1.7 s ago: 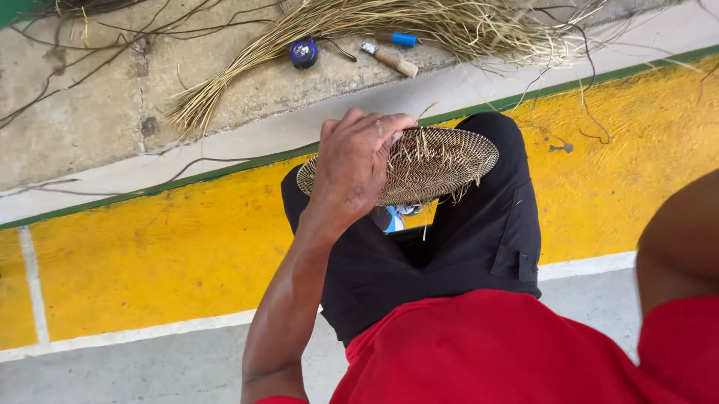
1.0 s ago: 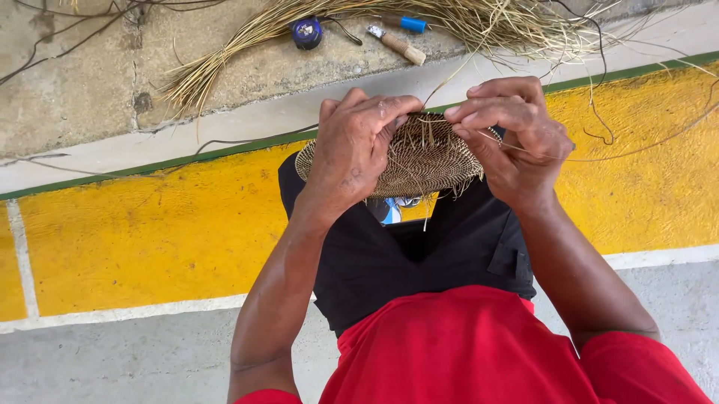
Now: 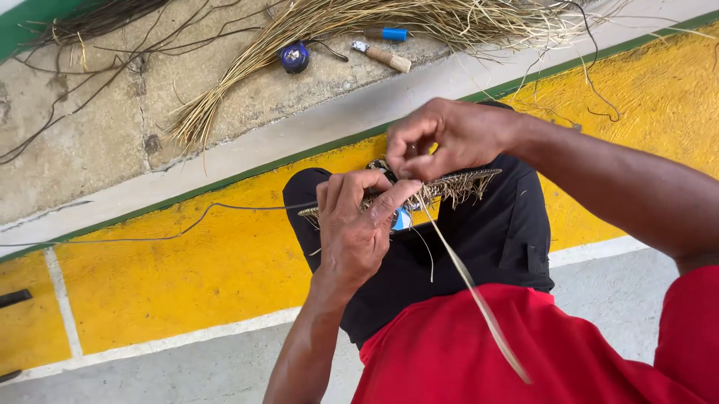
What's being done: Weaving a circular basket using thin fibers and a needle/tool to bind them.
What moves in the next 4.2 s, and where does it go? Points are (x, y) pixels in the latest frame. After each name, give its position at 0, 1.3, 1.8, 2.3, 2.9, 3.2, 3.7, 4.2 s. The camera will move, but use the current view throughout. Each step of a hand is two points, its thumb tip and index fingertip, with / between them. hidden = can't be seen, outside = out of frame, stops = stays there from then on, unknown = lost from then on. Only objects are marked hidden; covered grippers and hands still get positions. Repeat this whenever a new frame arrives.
round woven basket base: (402, 194) (405, 202) (403, 196) (399, 193) (386, 194) (384, 195) (390, 218) (407, 213)
pale binding fiber strand: (477, 297) (390, 127) hidden hidden (573, 210) (472, 197) (530, 393) (446, 309)
long dark core vine: (185, 230) (228, 218) (221, 221) (203, 221) (192, 244) (189, 237) (199, 253) (215, 263)
left hand: (398, 206)/(418, 184) (400, 193)/(414, 179) (397, 188)/(407, 174) (390, 168)/(404, 152) (383, 167)/(394, 147) (386, 170)/(396, 149) (394, 217)/(410, 199) (398, 217)/(410, 204)
right hand: (406, 168)/(398, 168) outside/(360, 6) unknown

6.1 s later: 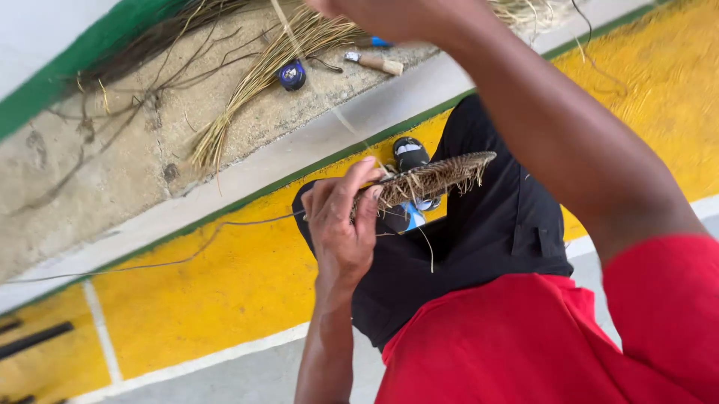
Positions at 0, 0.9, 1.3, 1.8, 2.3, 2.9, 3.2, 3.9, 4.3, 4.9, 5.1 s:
round woven basket base: (404, 187) (390, 204) (384, 206) (386, 210) (380, 203) (381, 197) (380, 184) (382, 181) (382, 179) (376, 181) (376, 182)
pale binding fiber strand: hidden (368, 108) (359, 115) (361, 124) (364, 121) (337, 97) (322, 99) outside (524, 101) (351, 66) (469, 164)
long dark core vine: (202, 249) (200, 260) (187, 270) (198, 276) (201, 252) (192, 204) (220, 234) (222, 193) (234, 193) (210, 197) (212, 197)
left hand: (377, 189)/(371, 164) (386, 234)/(376, 220) (403, 255)/(386, 241) (403, 245)/(365, 255) (407, 235)/(371, 245) (382, 166)/(383, 152) (380, 135)/(379, 133) (402, 128)/(412, 119) (393, 131)/(416, 110) (411, 120)/(409, 115) (402, 114)/(401, 114)

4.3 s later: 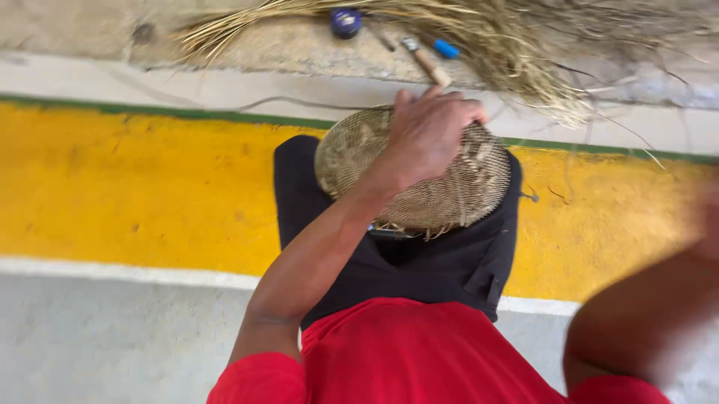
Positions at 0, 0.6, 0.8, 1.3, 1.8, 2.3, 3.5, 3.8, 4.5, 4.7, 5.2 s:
round woven basket base: (412, 168) (423, 165) (420, 166) (422, 164) (421, 173) (443, 189) (443, 192) (440, 184) (425, 172) stops
pale binding fiber strand: (608, 159) (460, 46) (528, 190) (633, 125) (711, 217) (478, 293) (492, 130) (498, 121) (517, 89) (523, 79) (512, 86)
long dark core vine: (258, 102) (256, 87) (255, 89) (260, 52) (264, 62) (264, 109) (258, 109) (255, 117) (252, 90) stops
left hand: (450, 130)/(480, 122) (494, 125)/(482, 122) (487, 116)/(473, 117) (454, 128)/(489, 114) (451, 151)/(496, 138) (440, 189)/(487, 176) (456, 182)/(493, 171) (453, 171)/(486, 166) (457, 141)/(478, 136) stops
right hand: (653, 135)/(680, 108) (486, 140)/(482, 143) (550, 202)/(536, 200) (490, 160)/(506, 158) (471, 171)/(484, 158) (478, 142)/(475, 144) (527, 42)/(508, 66) unknown

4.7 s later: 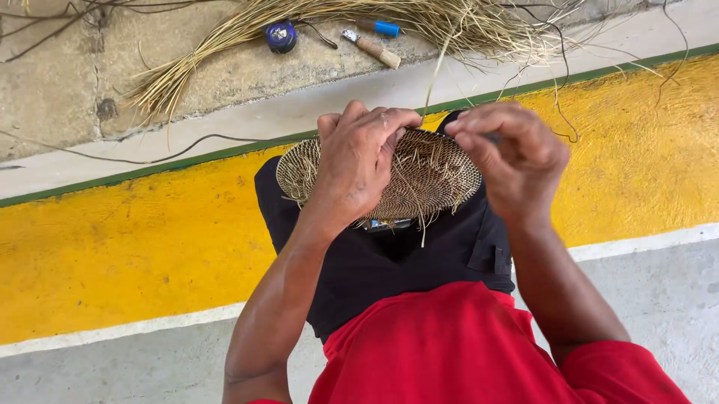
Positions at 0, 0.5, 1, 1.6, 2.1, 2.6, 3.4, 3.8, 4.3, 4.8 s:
round woven basket base: (380, 175) (382, 177) (406, 180) (422, 177) (418, 174) (426, 178) (408, 180) (401, 185) (393, 181) (388, 178)
pale binding fiber strand: (439, 62) (436, 69) (509, 265) (442, 194) (392, 38) (404, 57) (466, 50) (494, 202) (566, 178) (541, 46)
long dark core vine: (185, 150) (182, 148) (183, 176) (237, 159) (229, 167) (218, 185) (194, 178) (219, 176) (186, 194) (180, 177)
left hand: (400, 134)/(418, 120) (403, 137)/(421, 123) (405, 149)/(427, 135) (412, 150)/(429, 135) (411, 143)/(427, 128) (419, 147)/(434, 135) (403, 134)/(411, 123) (407, 123)/(410, 118) (404, 103)/(411, 111) (396, 129)/(398, 122)
right hand: (461, 135)/(476, 127) (431, 142)/(442, 135) (436, 108)/(423, 105) (421, 60)/(407, 67) outside outside (422, 70)/(413, 70) (458, 108)/(441, 105) (690, 221)/(649, 222) (458, 142)/(475, 134)

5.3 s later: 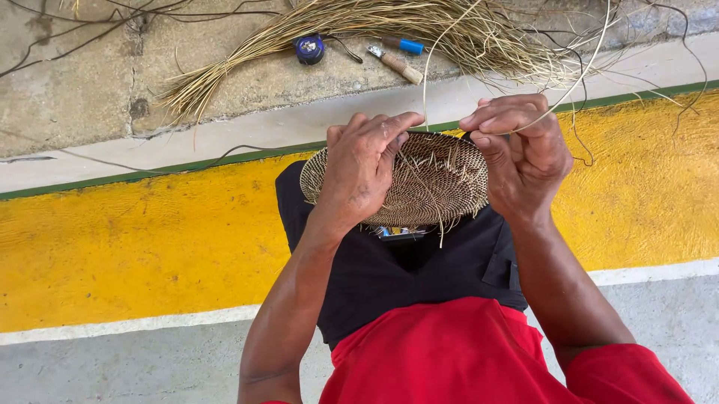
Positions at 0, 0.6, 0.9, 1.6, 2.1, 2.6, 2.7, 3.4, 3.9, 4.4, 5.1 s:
round woven basket base: (397, 180) (394, 179) (399, 180) (421, 184) (420, 188) (421, 185) (420, 185) (412, 189) (403, 188) stops
pale binding fiber strand: (590, 62) (584, 65) (455, 193) (416, 134) (415, 74) (409, 102) (403, 85) (485, 189) (509, 175) (549, 80) (516, 121)
long dark core vine: (213, 165) (210, 165) (206, 164) (227, 154) (233, 172) (232, 166) (224, 186) (215, 176) (221, 182) (221, 177) (215, 177)
left hand: (404, 139)/(422, 118) (402, 142)/(421, 118) (408, 146)/(425, 127) (411, 158)/(435, 145) (414, 155)/(432, 145) (413, 152)/(429, 145) (413, 153)/(428, 146) (416, 138)/(425, 124) (412, 126)/(418, 126) (407, 139)/(404, 131) (411, 146)/(411, 135)
right hand: (468, 134)/(487, 128) (448, 140)/(468, 132) (430, 155)/(433, 143) (440, 23)/(434, 33) outside/(417, 3) (403, 15)/(429, 46) outside/(418, 8) (492, 117)/(478, 115) (578, 200)/(539, 197) (445, 153)/(457, 148) (431, 150)/(434, 146)

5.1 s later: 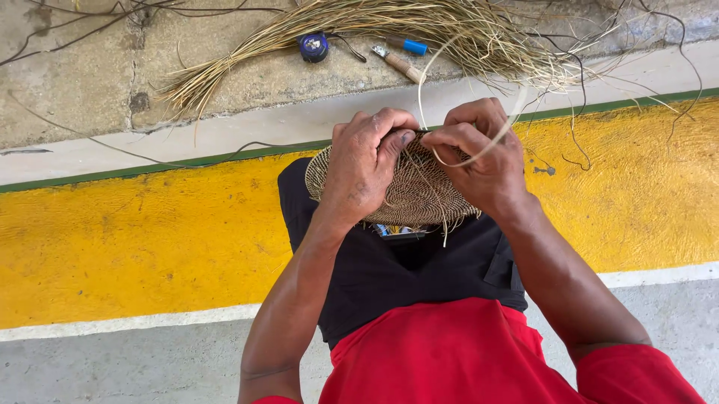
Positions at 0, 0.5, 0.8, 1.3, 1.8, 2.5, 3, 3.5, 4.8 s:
round woven basket base: (401, 178) (409, 184) (406, 183) (410, 184) (414, 181) (417, 180) (417, 184) (415, 195) (406, 202)
pale binding fiber strand: (515, 112) (518, 146) (451, 216) (497, 221) (438, 201) (431, 173) (419, 122) (401, 104) (431, 101)
long dark core vine: (222, 160) (240, 157) (219, 148) (224, 164) (224, 170) (233, 167) (230, 174) (215, 196) (200, 215)
left hand: (413, 135)/(413, 125) (415, 147)/(422, 140) (407, 153)/(422, 141) (413, 156)/(430, 144) (414, 146)/(428, 138) (411, 149)/(426, 140) (413, 145)/(426, 137) (407, 146)/(412, 129) (386, 222)/(383, 200)
right hand: (432, 141)/(435, 136) (424, 104)/(421, 117) (432, 115)/(431, 114) (421, 146)/(409, 141) (424, 78)/(411, 79) (414, 106)/(417, 113) (413, 105)/(424, 118) (398, 36)/(415, 59) (453, 222)/(439, 208)

